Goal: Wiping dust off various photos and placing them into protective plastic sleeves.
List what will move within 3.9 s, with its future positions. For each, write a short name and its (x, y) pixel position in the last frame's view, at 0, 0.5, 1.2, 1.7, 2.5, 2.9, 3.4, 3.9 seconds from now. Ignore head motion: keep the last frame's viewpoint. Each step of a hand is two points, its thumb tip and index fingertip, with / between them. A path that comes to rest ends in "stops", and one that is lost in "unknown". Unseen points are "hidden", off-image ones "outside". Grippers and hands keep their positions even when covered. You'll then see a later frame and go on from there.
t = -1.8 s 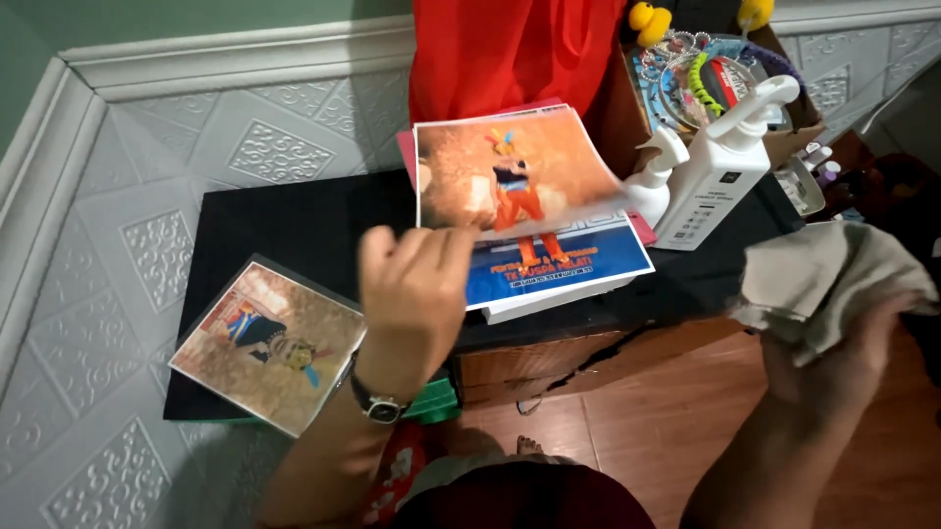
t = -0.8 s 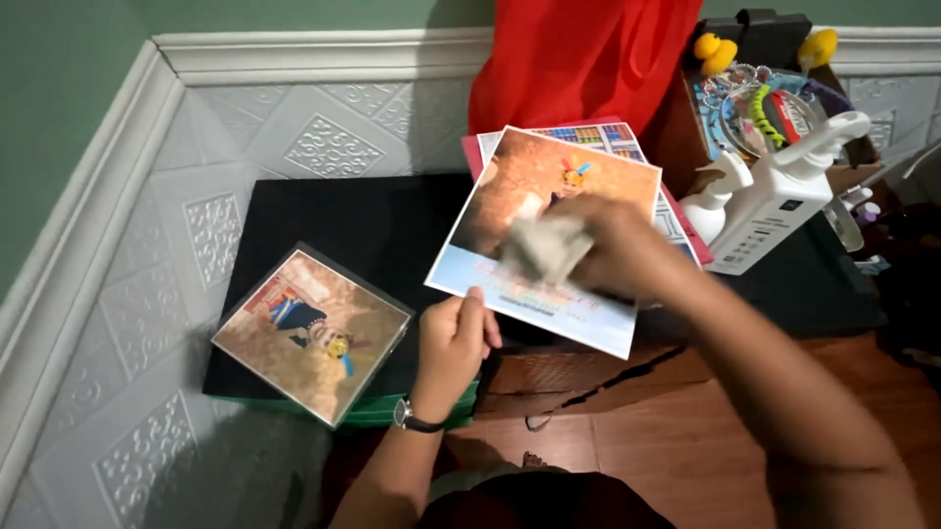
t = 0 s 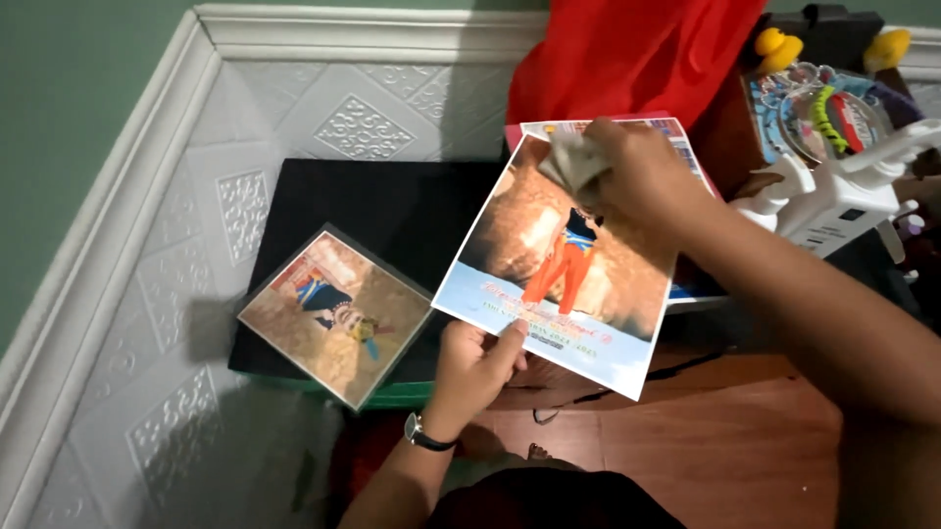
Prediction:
grey cleaning cloth: (573, 162) (514, 214) (500, 374) (639, 328) (643, 315) (631, 319) (915, 334) (841, 305)
orange photo of child in feather headdress: (566, 262) (569, 267) (581, 280) (599, 294) (612, 306) (598, 307) (580, 309) (572, 301)
left hand: (523, 324)/(528, 334) (526, 338)/(530, 350) (530, 372)/(487, 323) (505, 343)/(514, 337) (483, 352)/(499, 341) (518, 351)/(513, 336) (491, 348)/(490, 345) (473, 351)/(476, 356)
right hand: (599, 189)/(587, 142) (539, 237)/(518, 180) (518, 389)/(493, 358) (608, 342)/(629, 298) (617, 341)/(630, 287) (617, 348)/(626, 295) (874, 328)/(889, 325) (863, 328)/(876, 319)

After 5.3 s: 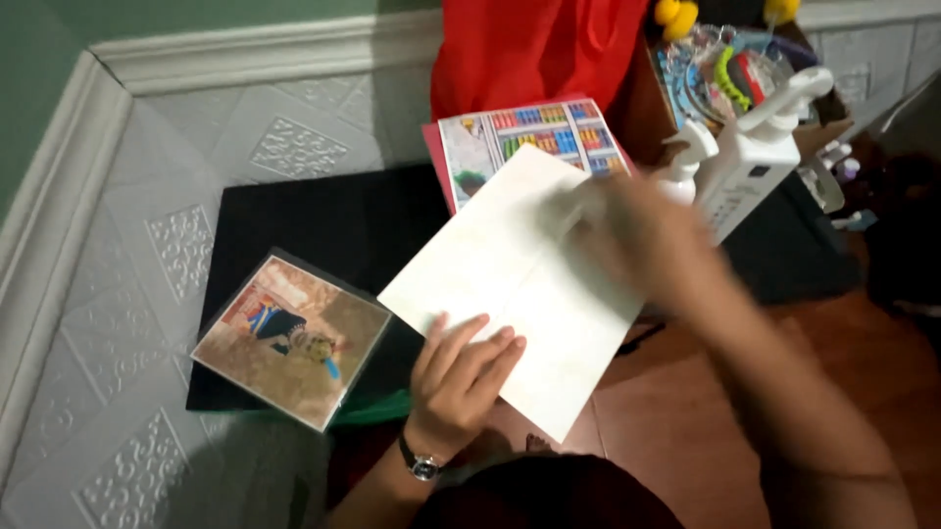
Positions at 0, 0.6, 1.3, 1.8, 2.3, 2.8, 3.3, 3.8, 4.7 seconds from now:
grey cleaning cloth: (593, 213) (573, 292) (748, 275) stops
orange photo of child in feather headdress: (522, 288) (535, 291) (507, 259) (265, 336) (355, 406) (378, 424) (419, 417) (428, 426) (413, 400)
clear plastic sleeve with photos: (291, 338) (291, 338) (291, 338) (291, 338) (291, 338) (291, 338) (255, 328) (260, 324) (263, 325)
left hand: (516, 355)/(519, 341) (519, 362)/(520, 344) (465, 321)/(438, 301) (129, 394)/(113, 384) (264, 404)/(263, 396) (297, 406)/(298, 402) (325, 389)/(311, 371) (301, 396)/(303, 394) (278, 393)/(278, 393)
right hand: (582, 235)/(586, 197) (591, 309)/(585, 266) (768, 263)/(787, 255) (373, 378)/(393, 234) (441, 413)/(434, 395) (453, 429)/(449, 412) (491, 430)/(492, 397) (508, 434)/(500, 418) (480, 442)/(475, 412)

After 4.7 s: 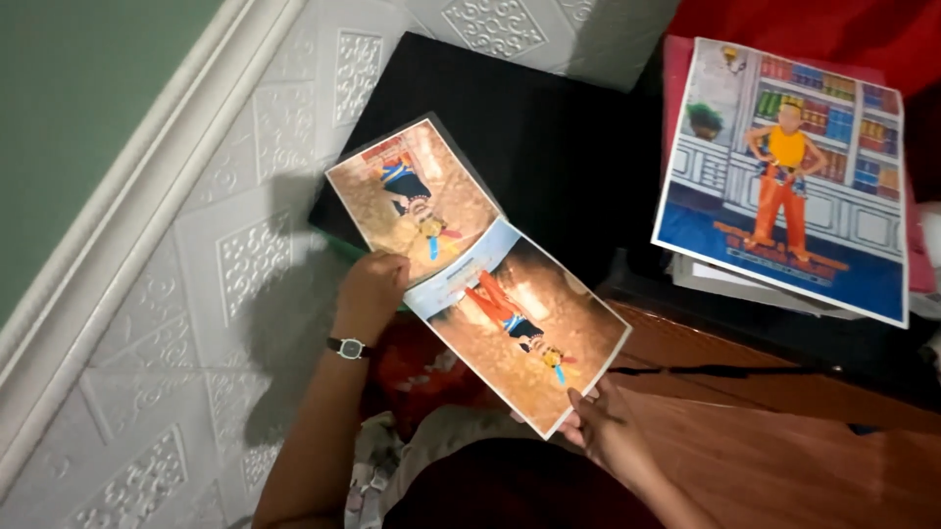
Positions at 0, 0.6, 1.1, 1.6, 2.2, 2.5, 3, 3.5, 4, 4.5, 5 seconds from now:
grey cleaning cloth: outside outside outside outside outside outside outside outside outside (787, 279) (752, 259)
orange photo of child in feather headdress: (519, 326) (535, 322) (527, 319) (511, 311) (436, 238) (417, 206) (419, 220) stops
photo of child with bookshelf backdrop: (784, 176) (784, 176) (784, 176) (784, 176) (784, 176) (784, 176) (784, 176) (784, 176) (748, 242) (709, 245) (705, 251)
clear plastic sleeve with photos: (413, 198) (415, 204) (416, 205) (411, 204) (412, 210) (412, 203) (419, 220) stops
left hand: (405, 267)/(404, 266) (422, 293)/(426, 291) (416, 298)/(418, 302) (410, 307)/(410, 307) (408, 295)/(411, 300) (414, 290)/(413, 293) (546, 260)/(538, 243) (783, 327)/(818, 292) (681, 291)/(724, 282) (618, 294)/(620, 344) (642, 300)/(648, 338)
right hand: (572, 393)/(573, 363) (576, 393)/(578, 371) (579, 385)/(583, 368) (564, 374)/(568, 360) (469, 287)/(467, 281) (447, 253)/(444, 266) (568, 376)/(556, 357) outside outside (813, 340)/(808, 302) (782, 327)/(760, 273)

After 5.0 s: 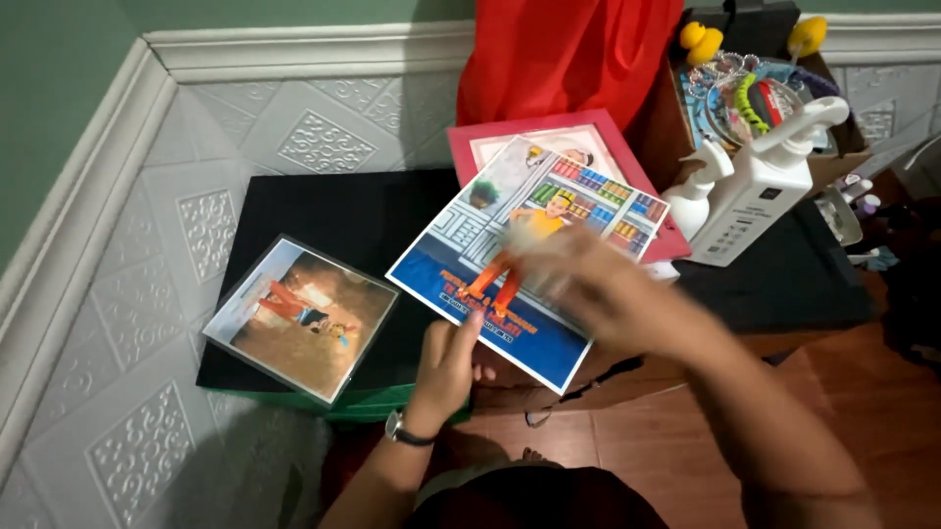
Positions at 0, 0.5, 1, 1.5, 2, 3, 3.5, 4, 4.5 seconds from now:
grey cleaning cloth: (535, 256) (444, 273) (517, 253) (702, 200) (824, 253) (613, 152) (598, 157) (697, 253) (807, 296)
photo of child with bookshelf backdrop: (529, 260) (529, 263) (538, 276) (442, 243) (537, 229) (541, 274) (533, 274) (551, 191) (479, 209)
left hand: (478, 317)/(499, 347) (485, 321)/(499, 333) (480, 327)/(494, 340) (419, 287)/(433, 309) (468, 286)/(508, 264) (518, 369)/(524, 353) (514, 344)/(518, 334) (448, 216)/(470, 207) (339, 202)/(323, 189)
right hand: (561, 299)/(520, 265) (478, 301)/(429, 277) (547, 293)/(498, 265) (712, 240)/(714, 189) (833, 291)/(855, 235) (592, 189)/(587, 182) (626, 184)/(611, 138) (709, 275)/(728, 240) (795, 317)/(831, 312)

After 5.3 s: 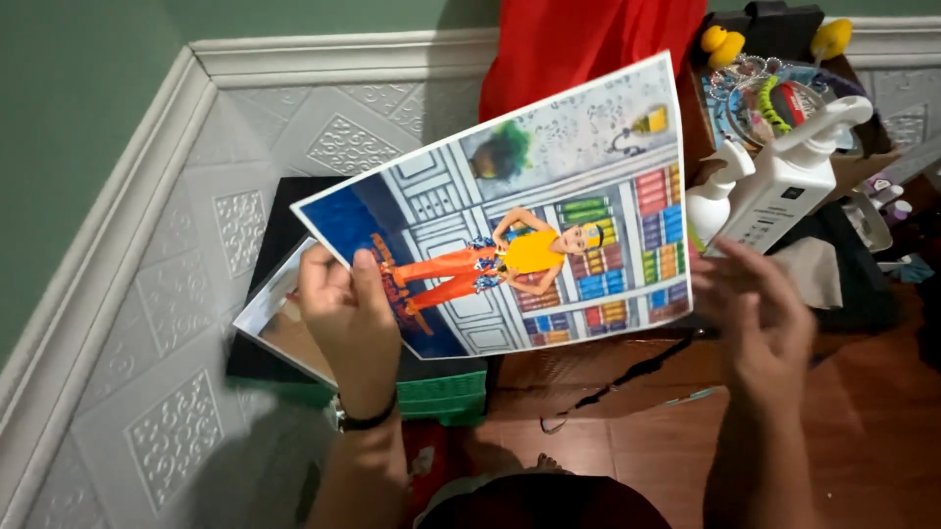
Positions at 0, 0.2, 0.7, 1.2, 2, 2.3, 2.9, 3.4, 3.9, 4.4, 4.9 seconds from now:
orange photo of child in feather headdress: (279, 316) (279, 316) (279, 316) (279, 316) (279, 316) (279, 316) (279, 316) (221, 259) (223, 281) (185, 279) (29, 269)
photo of child with bookshelf backdrop: (515, 242) (506, 241) (510, 290) (498, 297) (401, 340) (390, 374) (461, 416) (474, 419) (488, 410) (447, 402) (462, 399)
clear plastic sleeve with photos: (279, 316) (279, 316) (279, 316) (279, 316) (279, 316) (279, 316) (279, 316) (221, 259) (223, 281) (185, 279) (29, 269)
left hand: (366, 254)/(355, 238) (360, 288)/(345, 271) (453, 396)/(457, 381) (455, 412)/(456, 388) (324, 387)/(320, 383) (316, 373)/(312, 354) (369, 331)/(363, 319) (387, 370)/(373, 350) (350, 359)/(353, 340) (320, 360)/(321, 335) (339, 386)/(349, 359)
right hand: (734, 272)/(727, 241) (655, 264)/(669, 223) (620, 219)/(614, 163) (603, 223)/(592, 171) (502, 379)/(472, 334) (460, 394)/(462, 345) (528, 401)/(522, 383) (531, 407)/(529, 387) (546, 411)/(538, 388) (520, 393)/(509, 378) (532, 408)/(527, 391)

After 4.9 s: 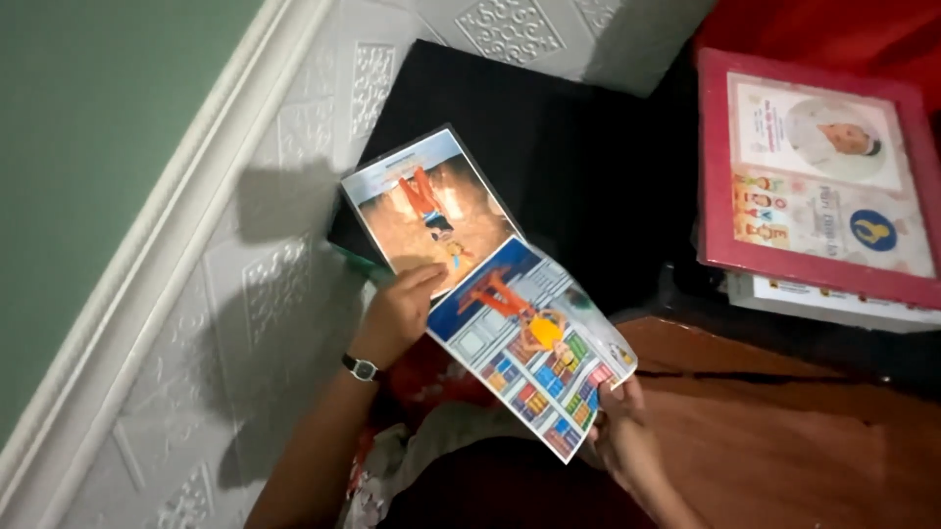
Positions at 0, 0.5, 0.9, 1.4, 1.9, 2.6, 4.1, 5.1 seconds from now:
orange photo of child in feather headdress: (431, 210) (404, 212) (391, 222) (399, 229) (401, 228) (396, 228) hidden hidden
photo of child with bookshelf backdrop: (532, 345) (527, 361) (526, 352) (529, 362) (521, 370) (530, 356) (426, 232) (452, 235)
clear plastic sleeve with photos: (431, 210) (404, 212) (391, 222) (399, 229) (401, 228) (396, 228) (397, 232) (395, 240)
left hand: (427, 293)/(446, 271) (419, 311)/(445, 280) (417, 317)/(442, 289) (426, 314)/(445, 285) (447, 318)/(461, 272) (408, 325)/(451, 291) (455, 328)/(475, 297) (384, 224)/(380, 196)
right hand: (605, 385)/(602, 364) (587, 408)/(585, 389) (584, 400)/(586, 381) (587, 412)/(581, 391) (587, 412)/(583, 383) (588, 404)/(587, 388) (524, 262)/(494, 263) (492, 263)/(555, 215)

